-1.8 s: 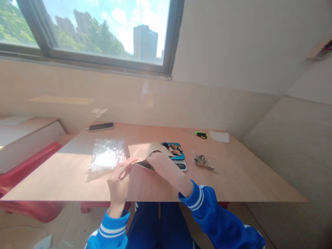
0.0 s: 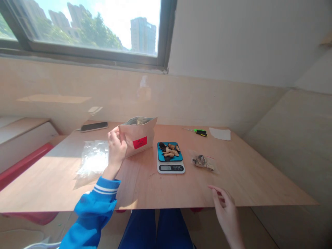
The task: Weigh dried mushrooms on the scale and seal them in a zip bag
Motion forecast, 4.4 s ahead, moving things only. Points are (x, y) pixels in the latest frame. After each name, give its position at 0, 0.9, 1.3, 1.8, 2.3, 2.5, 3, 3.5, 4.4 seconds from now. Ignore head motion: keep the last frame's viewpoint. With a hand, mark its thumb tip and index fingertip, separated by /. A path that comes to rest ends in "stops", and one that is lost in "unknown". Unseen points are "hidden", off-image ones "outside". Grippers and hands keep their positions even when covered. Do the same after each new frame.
clear zip bag: hidden (103, 156) (141, 176) (151, 182) (148, 177) (146, 176) (147, 175) (149, 174) (154, 175)
handful of pale dried mushroom slices: (172, 151) (172, 151) (172, 151) (172, 151) (172, 151) (172, 151) (170, 152) (172, 150) (164, 152)
left hand: (123, 134)/(120, 127) (104, 155)/(105, 154) (142, 184)/(141, 178) (151, 197)/(155, 182) (134, 177)/(132, 166) (138, 171)/(135, 163) (138, 176)/(136, 167) (140, 173)/(139, 165) (146, 172)/(143, 163)
right hand: (213, 190)/(209, 188) (214, 198)/(209, 195) (157, 188)/(153, 178) (156, 189)/(152, 187) (172, 169)/(169, 166) (168, 160)/(168, 147) (167, 160)/(166, 151) (170, 155)/(170, 149) (169, 152)/(163, 148)

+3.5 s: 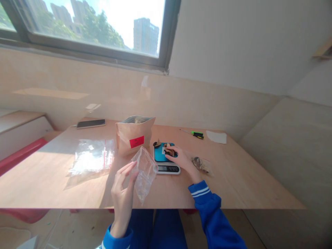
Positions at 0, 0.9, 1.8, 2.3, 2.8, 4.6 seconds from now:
clear zip bag: (144, 173) (149, 175) (143, 174) (145, 176) (144, 175) (146, 180)
handful of pale dried mushroom slices: (169, 151) (161, 152) (139, 179) (141, 180) (141, 179) hidden
dark dried mushroom pieces: hidden hidden (171, 148) (171, 150) (163, 149) hidden
right hand: (166, 155)/(166, 149) (165, 152)/(160, 148) (169, 150)/(167, 145) (170, 151)/(167, 147) (156, 150)/(153, 147) unknown

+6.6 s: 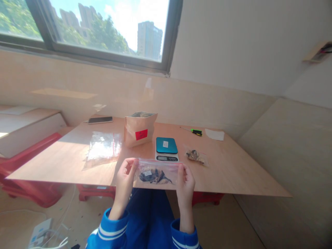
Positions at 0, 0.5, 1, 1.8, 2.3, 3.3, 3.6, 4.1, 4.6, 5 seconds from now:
clear zip bag: (157, 174) (155, 172) (156, 173) (156, 176) (155, 177) (156, 179) (157, 179) (156, 179) (156, 179) (156, 182)
left hand: (138, 161)/(137, 162) (138, 160)/(142, 163) (143, 165)/(143, 166) (142, 165)/(142, 167) (146, 168)/(144, 170) (150, 171)/(148, 171) (152, 172)/(151, 173) (150, 171)/(149, 172) stops
right hand: (181, 165)/(175, 167) (171, 165)/(168, 163) (173, 165)/(170, 164) (171, 166)/(169, 164) (164, 168)/(162, 167) (161, 173)/(158, 172) (162, 172)/(161, 171) (163, 172)/(160, 171) (163, 170)/(160, 171) (169, 171)/(169, 163)

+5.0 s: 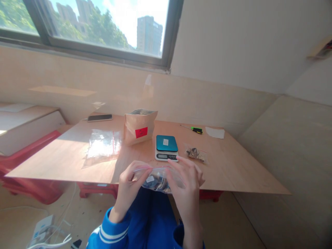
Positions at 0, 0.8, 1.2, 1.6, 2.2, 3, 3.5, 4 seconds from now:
clear zip bag: (156, 180) (155, 178) (155, 178) (155, 177) (147, 176) (149, 173) (188, 164) (198, 161)
left hand: (149, 171)/(151, 170) (154, 170)/(154, 170) (155, 171)/(156, 172) (156, 170)/(156, 171) (139, 164)/(144, 171) (129, 159)/(136, 163) (146, 161)/(150, 159) (134, 132)/(135, 123)
right hand: (170, 170)/(170, 162) (162, 171)/(161, 174) (162, 169)/(160, 172) (163, 167)/(160, 171) (157, 168)/(155, 172) (161, 167)/(158, 163) (202, 155)/(197, 160) (194, 161)/(203, 158)

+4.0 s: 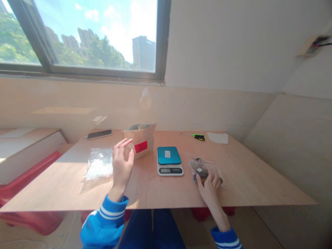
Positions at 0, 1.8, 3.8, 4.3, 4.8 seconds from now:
kraft paper pouch with red label: (140, 141) (138, 158) (139, 158) (146, 157) (146, 159)
clear zip bag: (204, 172) (198, 166) stops
dark dried mushroom piece: hidden hidden hidden (176, 142) (171, 158)
left hand: (133, 150)/(133, 140) (141, 172)/(143, 165) (145, 171)/(144, 158) (137, 163)/(136, 153) (139, 169)/(138, 157)

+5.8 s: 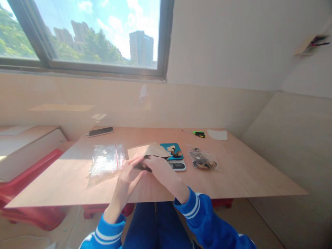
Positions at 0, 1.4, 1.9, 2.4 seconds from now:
kraft paper pouch with red label: (146, 153) (142, 144) (140, 144) (139, 143)
left hand: (143, 171)/(143, 158) (136, 145)/(134, 138) (134, 142)/(131, 137) (134, 142)/(131, 136)
right hand: (147, 166)/(140, 166) (172, 144)/(167, 141) (162, 147)/(161, 148) unknown

